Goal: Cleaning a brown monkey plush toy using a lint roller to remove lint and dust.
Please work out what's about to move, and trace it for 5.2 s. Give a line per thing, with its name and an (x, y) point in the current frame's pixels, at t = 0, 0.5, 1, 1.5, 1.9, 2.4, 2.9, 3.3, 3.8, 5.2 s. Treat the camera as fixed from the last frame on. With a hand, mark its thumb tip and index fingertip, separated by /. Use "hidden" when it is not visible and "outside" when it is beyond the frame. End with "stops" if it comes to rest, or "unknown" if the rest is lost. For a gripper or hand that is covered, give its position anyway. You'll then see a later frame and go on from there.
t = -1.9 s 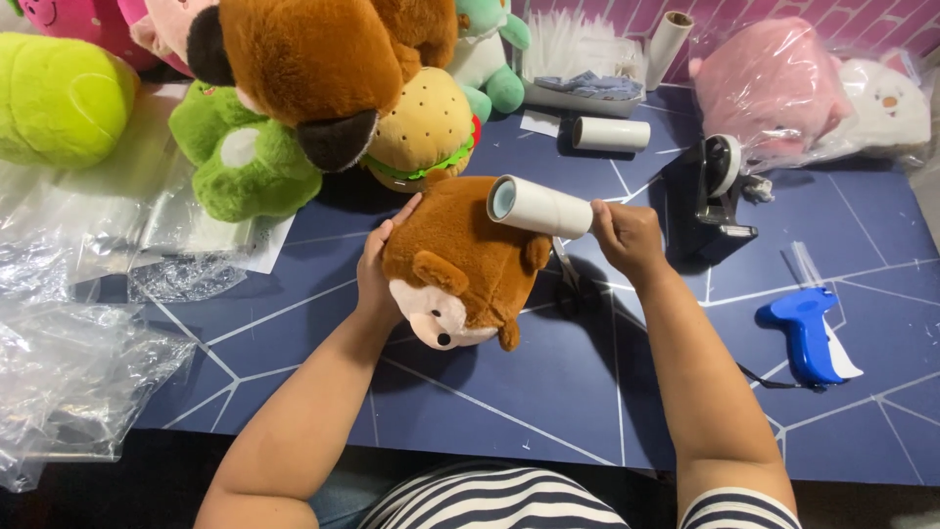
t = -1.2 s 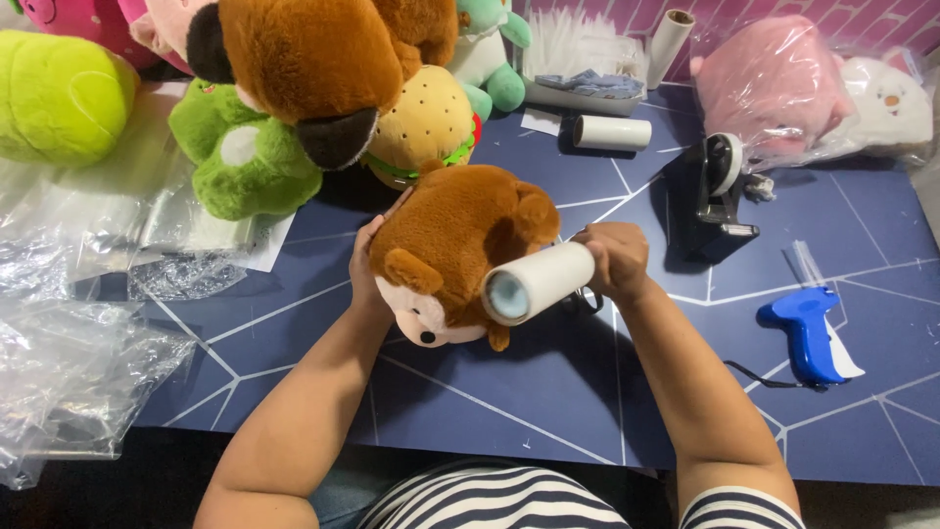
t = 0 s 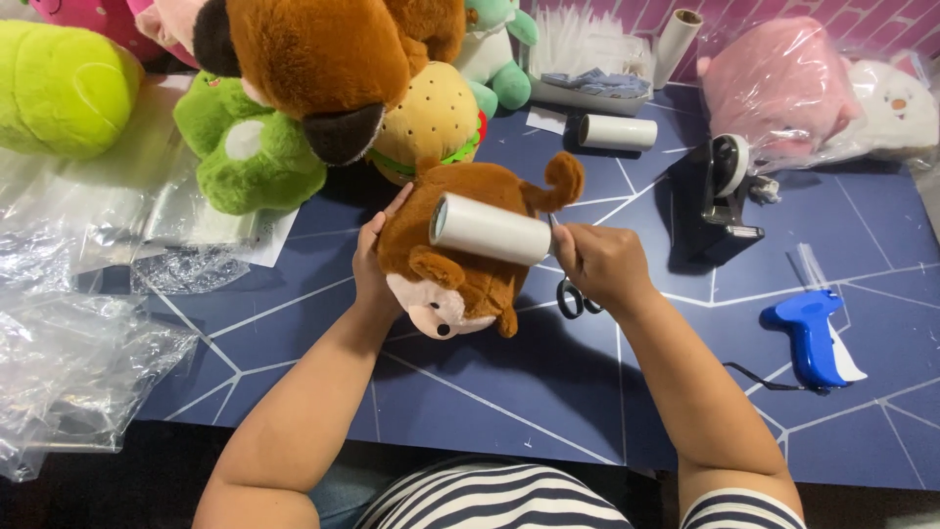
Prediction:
brown monkey plush toy: (461, 250) (470, 262) (485, 274) (491, 264) (485, 270) (481, 268) (476, 259) (479, 254) (475, 253) (493, 237)
white lint roller with light blue handle: (495, 231) (530, 188) (532, 223) (488, 318) (512, 223) (513, 212) (506, 217) (491, 258) (480, 268) (530, 238)
left hand: (378, 215)/(405, 184) (396, 234)/(424, 188) (416, 253)/(449, 206) (414, 254)/(445, 206) (410, 249)/(441, 202) (407, 245)/(437, 198) (405, 228)/(436, 197) (398, 230)/(421, 184) (396, 225)/(421, 186) (451, 253)/(461, 211)
right hand: (557, 228)/(574, 260) (597, 202)/(617, 246) (609, 234)/(622, 252) (572, 291)/(594, 308) (587, 230)/(605, 257) (583, 221)/(603, 257) (579, 228)/(595, 258) (567, 243)/(590, 283) (555, 253)/(579, 294) (569, 270)/(564, 262)

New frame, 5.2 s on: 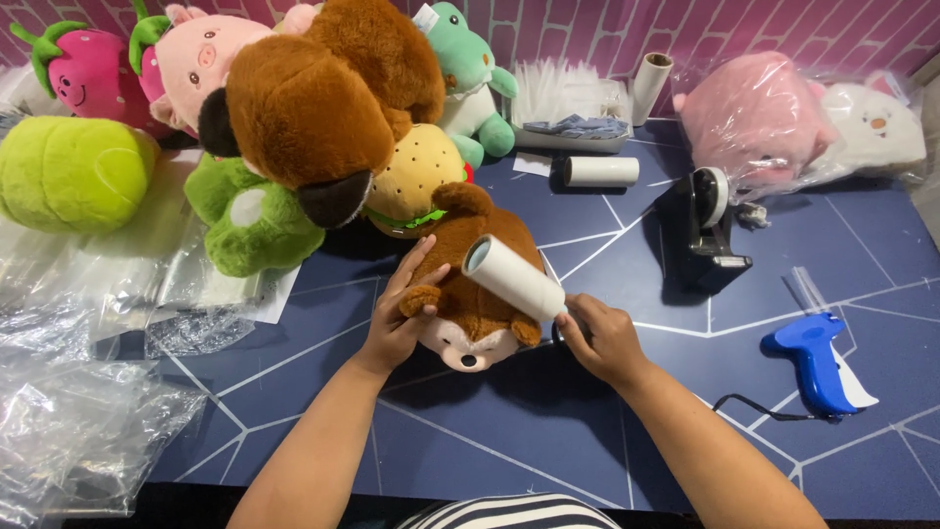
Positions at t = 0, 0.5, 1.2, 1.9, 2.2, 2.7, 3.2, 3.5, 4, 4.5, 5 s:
brown monkey plush toy: (477, 287) (472, 280) (481, 298) (466, 286) (455, 289) (454, 279) (453, 277) (450, 278) (448, 276) stops
white lint roller with light blue handle: (519, 281) (545, 240) (557, 283) (545, 238) (531, 267) (561, 237) (512, 306) (557, 244) (500, 312) (543, 256) (524, 315)
left hand: (438, 305)/(446, 264) (404, 286)/(436, 267) (424, 300)/(446, 296) (384, 275)/(415, 264) (367, 271)/(410, 261) (359, 268)/(397, 262) (341, 272)/(383, 258) (349, 278)/(385, 270) (343, 270)/(379, 282) (345, 271)/(384, 275) (336, 267)/(380, 252)
right hand: (558, 311)/(555, 302) (575, 288)/(569, 291) (532, 340)/(550, 334) (570, 286)/(562, 287) (565, 311)/(560, 305) (578, 294)/(564, 305) (545, 344)/(539, 336) (572, 302)/(553, 309) (531, 351)/(527, 337) (561, 314)/(545, 319) (559, 346)/(547, 335)

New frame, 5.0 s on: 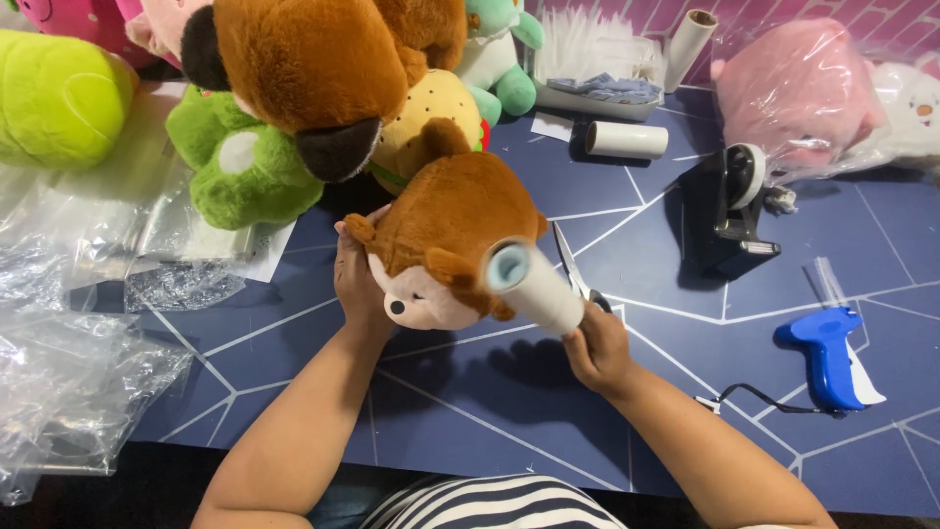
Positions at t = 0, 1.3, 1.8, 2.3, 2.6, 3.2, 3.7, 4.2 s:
brown monkey plush toy: (454, 240) (477, 263) (479, 264) (467, 250) (463, 252) (456, 241) (446, 235) (466, 257)
white lint roller with light blue handle: (536, 288) (527, 272) (537, 252) (568, 211) (556, 233) (560, 218) (519, 287) (548, 226)
left hand: (338, 224)/(387, 210) (394, 267)/(426, 271) (402, 274)/(436, 272) (355, 235)/(405, 231) (354, 229)/(402, 224) (345, 235)/(389, 228) (332, 223)/(379, 219) (377, 247)/(418, 254)
right hand: (571, 323)/(558, 311) (574, 300)/(569, 289) (576, 292)/(569, 283) (595, 266)/(580, 269) (583, 290)/(574, 283) (578, 274)/(568, 281) (558, 316)/(559, 303) (578, 274)/(577, 265)

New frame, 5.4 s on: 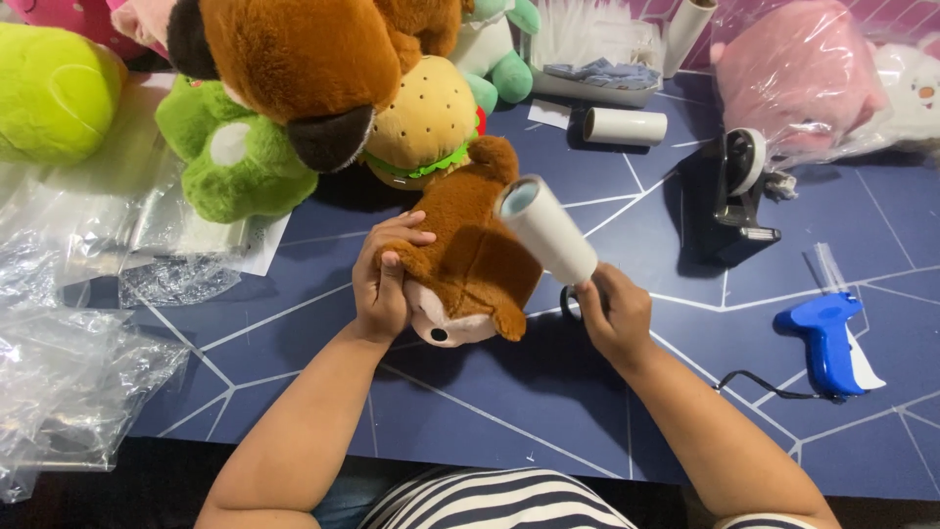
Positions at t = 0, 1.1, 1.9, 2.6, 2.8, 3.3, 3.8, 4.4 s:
white lint roller with light blue handle: (549, 232) (567, 208) (520, 256) (516, 263) (516, 286) (509, 281) (556, 218) (561, 213)
left hand: (384, 251)/(422, 253) (403, 237)/(413, 195) (376, 207)/(404, 203) (383, 227)/(415, 203) (402, 236)/(421, 212) (413, 238)/(427, 214) (426, 247)/(446, 239) (421, 249)/(443, 238)
right hand: (584, 278)/(576, 267) (594, 263)/(571, 263) (559, 301)/(558, 289) (553, 304)/(549, 297) (556, 313)/(555, 299) (549, 318)/(553, 297) (585, 279)/(587, 265) (593, 273)/(594, 257)

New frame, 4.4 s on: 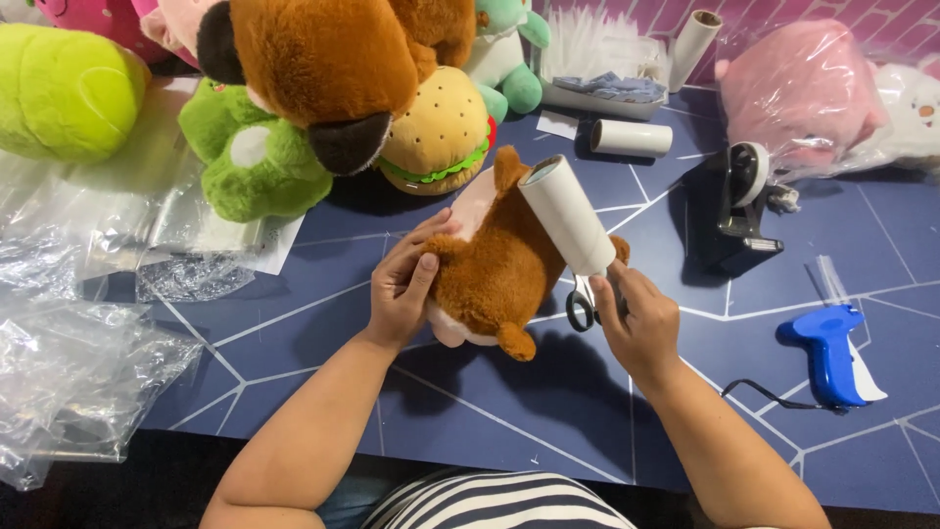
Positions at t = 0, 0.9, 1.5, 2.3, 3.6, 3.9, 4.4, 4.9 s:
brown monkey plush toy: (495, 256) (471, 243) (463, 239) (507, 238) (493, 235) (487, 233) (481, 230) (468, 233)
white lint roller with light blue handle: (568, 219) (524, 251) (539, 233) (635, 208) (637, 210) (590, 210) (580, 242) (577, 238)
left hand: (433, 250)/(455, 240) (384, 220)/(410, 210) (385, 227)/(409, 223) (450, 265)/(449, 201) (419, 225)/(435, 191) (415, 223)/(432, 197) (407, 219)/(424, 209) (382, 227)/(399, 221)
right hand: (600, 279)/(601, 263) (559, 307)/(560, 291) (567, 290)/(560, 297) (632, 270)/(594, 263) (626, 270)/(592, 258) (600, 266)/(572, 281) (594, 294)/(572, 297) (579, 294)/(564, 298)

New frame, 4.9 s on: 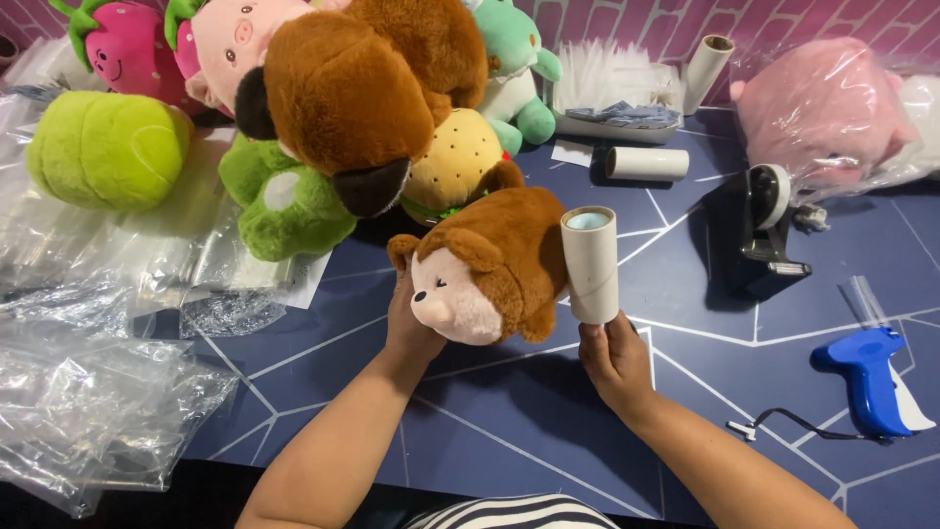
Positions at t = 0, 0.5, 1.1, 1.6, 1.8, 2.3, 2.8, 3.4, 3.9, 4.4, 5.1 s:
brown monkey plush toy: (485, 264) (492, 264) (493, 263) (496, 261) (504, 264) (503, 265) (486, 266) (492, 259) (493, 266) (494, 278) (509, 294)
white lint roller with light blue handle: (592, 267) (553, 305) (592, 267) (596, 290) (606, 248) (621, 255) (590, 270) (608, 250) (592, 278) (556, 298) (562, 305)
left hand: (402, 261)/(418, 255) (408, 263)/(425, 254) (418, 257)/(440, 242) (413, 260)/(429, 249) (418, 258)/(430, 247) (410, 262)/(420, 255) (412, 255)/(426, 243) (407, 257)/(427, 242) (415, 260)/(434, 243) (427, 269)/(448, 257) (448, 295)/(468, 285)
right hand: (596, 323)/(581, 327) (574, 351)/(566, 336) (599, 327)/(581, 319) (601, 339)/(579, 327) (614, 306)/(588, 304) (624, 313)/(594, 311) (596, 323)/(580, 329) (611, 310)/(585, 309) (606, 328)/(587, 318) (592, 336)/(582, 331) (613, 328)/(605, 330)

